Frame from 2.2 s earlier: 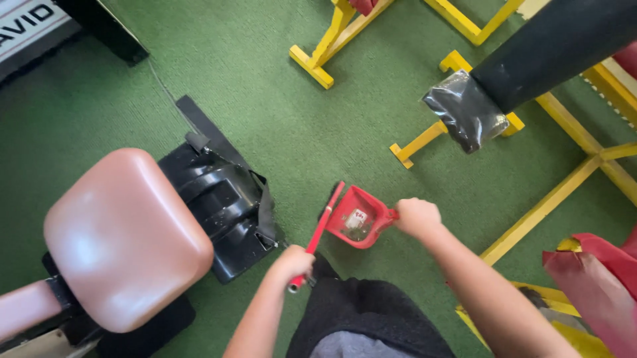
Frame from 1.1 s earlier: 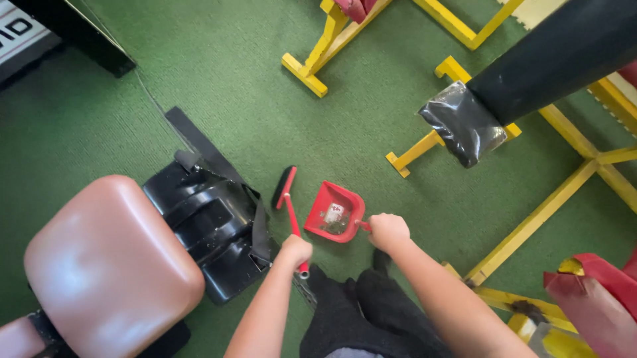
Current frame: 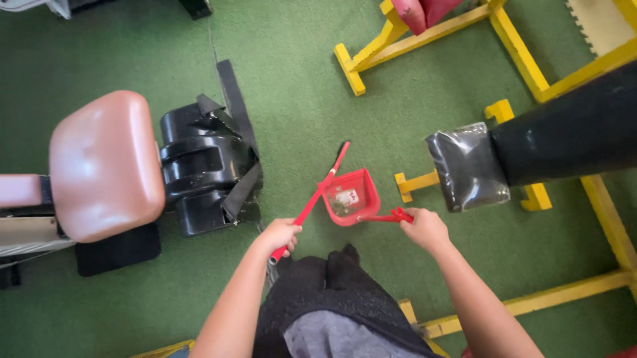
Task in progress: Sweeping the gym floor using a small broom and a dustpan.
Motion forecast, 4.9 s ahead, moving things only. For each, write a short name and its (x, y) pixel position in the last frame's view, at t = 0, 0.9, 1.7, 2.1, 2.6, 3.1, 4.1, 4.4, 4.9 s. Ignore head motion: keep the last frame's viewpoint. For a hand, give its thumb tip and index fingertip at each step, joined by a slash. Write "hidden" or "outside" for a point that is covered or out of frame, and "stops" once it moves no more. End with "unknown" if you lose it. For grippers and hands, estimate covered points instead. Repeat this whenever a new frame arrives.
small red broom with black bristles: (318, 193) (312, 128) (362, 172) (338, 143) (307, 137) (366, 182) (273, 92) (263, 74) (287, 97)
red dustpan with upright handle: (351, 198) (375, 182) (386, 179) (383, 176) (391, 177) (389, 173) (342, 118) (327, 88) (320, 88)
left hand: (299, 228)/(302, 222) (296, 155)/(293, 162) (341, 201)/(339, 200) (313, 166)/(309, 169) (306, 172)/(303, 172) (359, 225)/(355, 221) (261, 124)/(263, 127) (248, 101)/(248, 106) (291, 136)/(288, 136)
right hand: (403, 223)/(404, 213) (406, 213)/(412, 205) (405, 213)/(408, 209) (405, 215)/(408, 209) (406, 220)/(410, 215) (403, 215)/(407, 211) (369, 134)/(376, 132) (340, 107)/(349, 109) (336, 121)/(342, 119)

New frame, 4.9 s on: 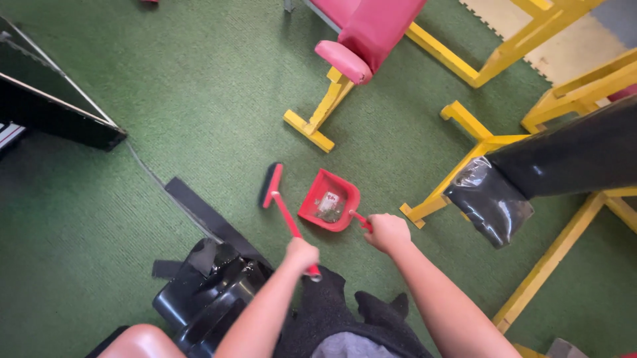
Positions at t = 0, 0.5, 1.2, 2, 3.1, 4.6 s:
small red broom with black bristles: (284, 211) (311, 208) (327, 203) (344, 206) (354, 182) (384, 168)
red dustpan with upright handle: (329, 202) (332, 201) (345, 213) (343, 216) (339, 203) (333, 166)
left hand: (313, 253)/(307, 252) (308, 243)/(307, 247) (348, 220)/(350, 226) (351, 230)/(356, 228) (325, 232)/(329, 233) (301, 164)/(292, 173)
right hand: (368, 235)/(370, 227) (373, 235)/(376, 226) (360, 221)/(349, 236) (362, 233)/(354, 242) (370, 204)/(365, 206) (358, 224)/(367, 214)

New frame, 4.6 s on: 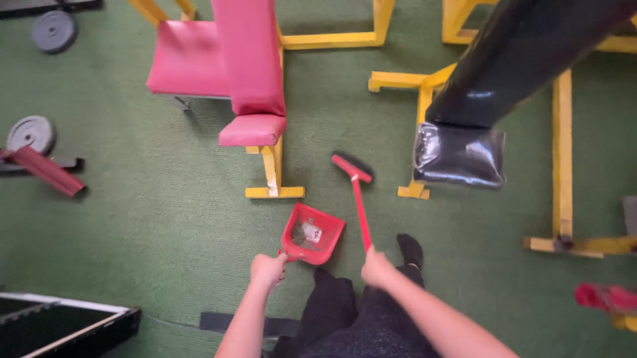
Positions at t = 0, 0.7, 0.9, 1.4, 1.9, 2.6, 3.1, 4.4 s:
small red broom with black bristles: (358, 197) (403, 198) (372, 225) (359, 248) (366, 165) (365, 128) (375, 142) (351, 140)
red dustpan with upright handle: (313, 235) (327, 245) (328, 246) (320, 245) (331, 185) (347, 166) (342, 168) (340, 164)
left hand: (286, 254)/(283, 269) (316, 262)/(317, 273) (317, 263)/(317, 275) (313, 251)/(311, 264) (310, 207)/(312, 211) (341, 182)/(347, 186) (339, 185)/(345, 189) (336, 173)/(340, 179)
right hand: (370, 263)/(374, 246) (417, 245)/(411, 242) (388, 281)/(388, 276) (405, 289)/(395, 275) (393, 203)/(386, 204) (399, 159)/(395, 155) (424, 150)/(413, 147) (399, 169)/(388, 162)

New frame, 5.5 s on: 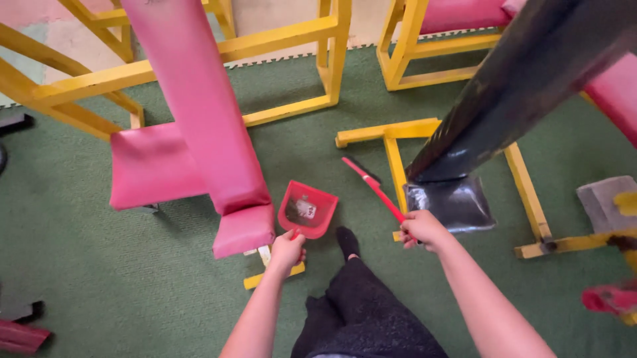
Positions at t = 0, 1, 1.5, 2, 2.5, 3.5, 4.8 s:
small red broom with black bristles: (381, 194) (317, 139) (329, 157) (309, 144) (301, 170) (311, 190) (388, 213)
red dustpan with upright handle: (307, 210) (303, 185) (291, 189) (285, 183) (282, 191) (278, 194) (307, 219)
left hand: (303, 235)/(302, 229) (292, 211)/(289, 211) (293, 205)/(288, 210) (283, 209)/(283, 212) (279, 210)/(283, 214) (281, 205)/(284, 211) (297, 245)/(297, 245)
right hand: (402, 227)/(398, 227) (368, 165)/(358, 158) (363, 189)/(361, 186) (354, 157)/(348, 155) (349, 195)/(341, 189) (368, 199)/(357, 196) (409, 266)/(405, 259)

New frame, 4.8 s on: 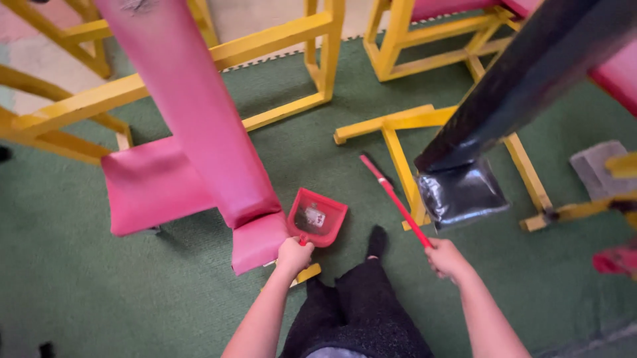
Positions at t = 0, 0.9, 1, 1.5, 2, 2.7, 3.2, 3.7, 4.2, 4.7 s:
small red broom with black bristles: (396, 201) (382, 298) (399, 307) (517, 341) (436, 353) outside (387, 350) outside outside outside
red dustpan with upright handle: (316, 217) (334, 264) (344, 266) (409, 313) (412, 324) (388, 315) (387, 309) (413, 320) (461, 318) (521, 342)
left hand: (309, 244)/(309, 245) (327, 287)/(323, 290) (333, 293)/(329, 294) (388, 325)/(377, 316) (399, 338)/(389, 331) (366, 315)/(357, 311) (366, 309)/(358, 311) (385, 310)/(377, 307) (433, 309)/(424, 302) (493, 343)/(482, 334)
right hand: (425, 251)/(419, 245) (437, 357)/(428, 336) outside/(448, 351) outside outside outside outside outside outside outside

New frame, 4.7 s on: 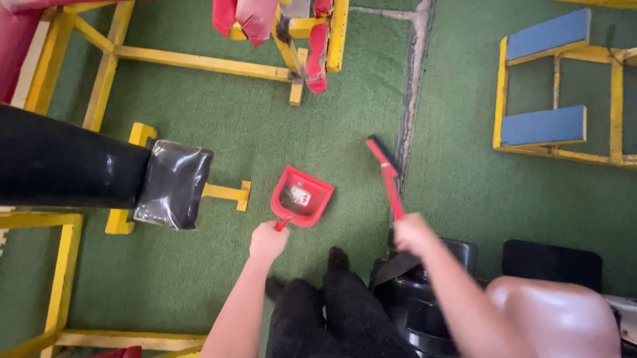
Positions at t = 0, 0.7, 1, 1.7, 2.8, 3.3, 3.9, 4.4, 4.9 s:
small red broom with black bristles: (390, 184) (386, 174) (363, 160) (311, 147) (334, 100) (336, 101) (273, 86) (279, 107) (268, 99)
red dustpan with upright handle: (301, 197) (285, 190) (259, 182) (257, 171) (272, 148) (284, 133) (269, 132) (253, 136) (251, 136)
left hand: (284, 228)/(281, 227) (261, 215)/(258, 214) (247, 202)/(242, 206) (247, 189)/(244, 192) (249, 177)/(247, 183) (282, 154)/(276, 163) (262, 172)/(257, 175) (254, 159)/(254, 170) (250, 158)/(251, 166)
right hand: (395, 228)/(394, 230) (422, 219)/(417, 211) (370, 198)/(370, 195) (349, 188)/(346, 182) (370, 132)/(365, 133) (361, 145)/(362, 143) (331, 98)/(320, 94) (327, 131)/(324, 128) (329, 88)/(318, 87)

